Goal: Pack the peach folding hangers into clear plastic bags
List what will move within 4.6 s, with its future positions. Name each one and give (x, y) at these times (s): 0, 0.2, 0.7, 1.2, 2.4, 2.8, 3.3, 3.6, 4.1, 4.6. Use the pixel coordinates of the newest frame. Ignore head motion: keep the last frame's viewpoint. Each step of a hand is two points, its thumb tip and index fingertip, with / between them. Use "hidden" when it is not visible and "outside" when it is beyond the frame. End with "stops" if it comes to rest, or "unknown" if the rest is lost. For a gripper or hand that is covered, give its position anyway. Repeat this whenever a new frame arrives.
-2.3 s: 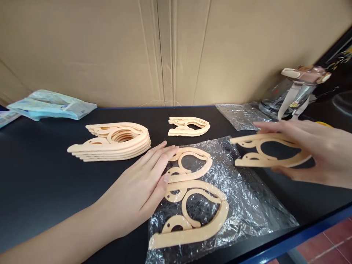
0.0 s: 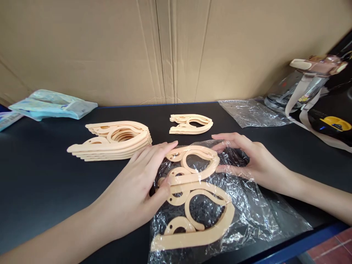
clear plastic bag: (220, 202) (221, 202) (217, 199) (223, 200) (236, 213) (232, 209) (221, 196) (222, 195) (221, 195) (219, 195)
peach folding hanger: (191, 163) (191, 163) (192, 162) (192, 162) (203, 178) (200, 167) (195, 157) stops
peach folding hanger: (191, 122) (191, 122) (191, 122) (188, 122) (194, 132) (214, 119) (286, 164) (265, 187) (238, 195) (218, 203)
left hand: (171, 172)/(177, 145) (173, 178)/(178, 147) (174, 176)/(182, 149) (174, 190)/(194, 163) (186, 243)/(218, 215) (186, 220)/(204, 192) (183, 196)/(198, 176) (186, 208)/(199, 178) (188, 243)/(199, 177) (191, 244)/(198, 177)
right hand: (216, 170)/(212, 140) (216, 169)/(212, 140) (234, 130)/(224, 121) (189, 130)/(181, 105) (198, 145)/(188, 120) (213, 135)/(205, 104) (282, 177)/(268, 146) (277, 200)/(252, 167) (264, 206)/(244, 158) (251, 210)/(238, 172)

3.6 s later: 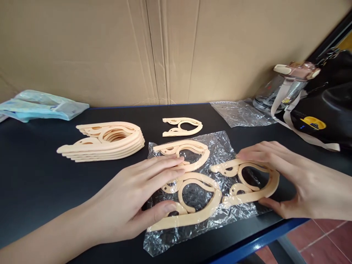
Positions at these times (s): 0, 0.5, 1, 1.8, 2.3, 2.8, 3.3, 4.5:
peach folding hanger: (246, 180) (224, 189) (205, 197) (189, 200) (189, 199) stops
left hand: (175, 202)/(188, 175) (178, 236)/(189, 174) (181, 237)/(188, 174) (177, 231)/(189, 175) (178, 229)/(188, 174) (180, 233)/(189, 175) (181, 240)/(189, 176) (184, 234)/(189, 175)
right hand: (259, 192)/(236, 163) (248, 199)/(230, 156) (235, 203)/(225, 168) (222, 202)/(207, 162) (238, 200)/(248, 197) (223, 208)/(219, 205) (229, 205)/(211, 199) (223, 205)/(219, 194)

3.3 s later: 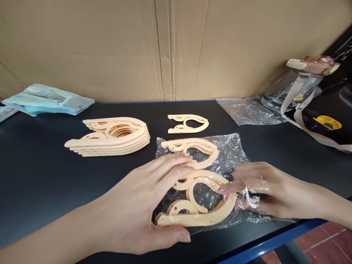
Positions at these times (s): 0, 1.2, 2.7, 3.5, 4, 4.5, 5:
peach folding hanger: (193, 152) (192, 151) (190, 148) (192, 147) (190, 143) stops
peach folding hanger: (201, 198) (199, 197) (197, 192) (197, 191) (197, 196) stops
peach folding hanger: (188, 124) (188, 124) (194, 116) (261, 164) (225, 165) (211, 164) (203, 164)
left hand: (188, 238)/(196, 174) (191, 233)/(196, 172) (182, 219)/(192, 167) (183, 217)/(194, 163) (189, 223)/(194, 162) stops
right hand: (238, 205)/(219, 198) (232, 205)/(227, 194) (198, 129)/(191, 103) (273, 179)/(261, 143) (244, 185)/(229, 143) (238, 175)/(229, 136) (229, 176)/(220, 140)

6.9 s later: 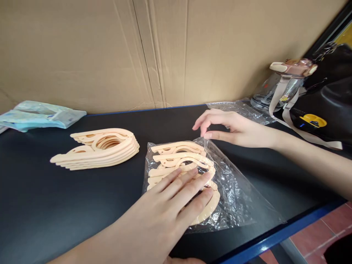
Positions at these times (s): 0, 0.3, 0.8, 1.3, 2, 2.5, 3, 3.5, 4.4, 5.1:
clear plastic bag: (201, 185) (195, 185) (193, 183) (187, 182) (167, 179) (161, 170) (161, 170) (163, 161) (175, 127) (170, 118)
clear plastic bag: (239, 109) (239, 109) (239, 109) (239, 109) (239, 109) (239, 109) (239, 109) (239, 109) (239, 109) (232, 114)
peach folding hanger: (202, 208) (201, 209) (171, 206) (189, 203) hidden hidden hidden hidden hidden hidden
peach folding hanger: (184, 166) (181, 168) (185, 171) (183, 169) (169, 164) (164, 158) (164, 156) hidden hidden hidden
left hand: outside/(215, 192) outside/(213, 193) (235, 239)/(238, 208) unknown
right hand: (205, 138)/(204, 140) (196, 139)/(194, 135) (218, 136)/(215, 132) (190, 134)/(188, 125) (177, 142)/(175, 137) (186, 139)/(178, 135) (182, 135)/(189, 130) (184, 131)/(187, 137) (205, 111)/(203, 108) (230, 112)/(230, 105)

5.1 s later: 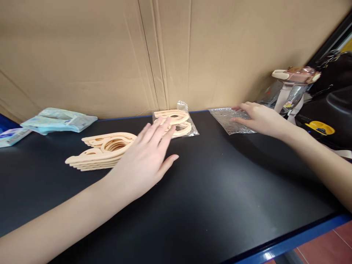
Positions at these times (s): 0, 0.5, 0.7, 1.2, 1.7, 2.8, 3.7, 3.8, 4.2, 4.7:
clear plastic bag: (234, 120) (236, 164) (237, 202) (212, 210) (194, 191) (201, 203) (202, 202) (202, 202) (199, 196) (196, 199)
left hand: (175, 151)/(173, 127) (164, 188)/(180, 180) (178, 218)/(197, 197) (165, 202)/(191, 196) (163, 194)/(174, 170) (172, 222)/(176, 160) (168, 193)/(167, 151) (167, 192)/(165, 150) (165, 186)/(163, 148) (162, 180)/(162, 150)

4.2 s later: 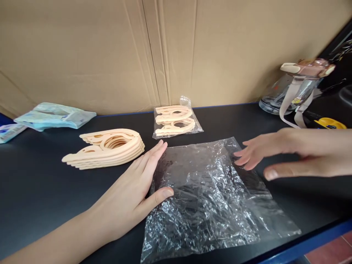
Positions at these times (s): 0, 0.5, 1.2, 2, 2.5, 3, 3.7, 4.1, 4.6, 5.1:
clear plastic bag: (209, 198) (210, 202) (210, 204) (204, 199) (205, 197) (206, 198) (204, 198) (204, 198) (202, 198) (202, 201)
peach folding hanger: (106, 144) (106, 144) (102, 146) (251, 143) (245, 159) (222, 159) (194, 160) (188, 160) (185, 162) (183, 164)
left hand: (170, 185)/(166, 145) (166, 179)/(165, 147) (165, 180)/(166, 150) (167, 182)/(165, 152) (164, 180)/(164, 150) (169, 186)/(163, 149) (168, 183)/(163, 148) (169, 184)/(164, 149) (168, 179)/(165, 148) (167, 179)/(165, 150)
right hand: (259, 174)/(236, 167) (147, 149)/(139, 125) (103, 155)/(97, 127) (253, 153)/(247, 126) (252, 172)/(236, 144) (235, 173)/(221, 142) (217, 165)/(214, 146) (212, 161)/(210, 143) stops

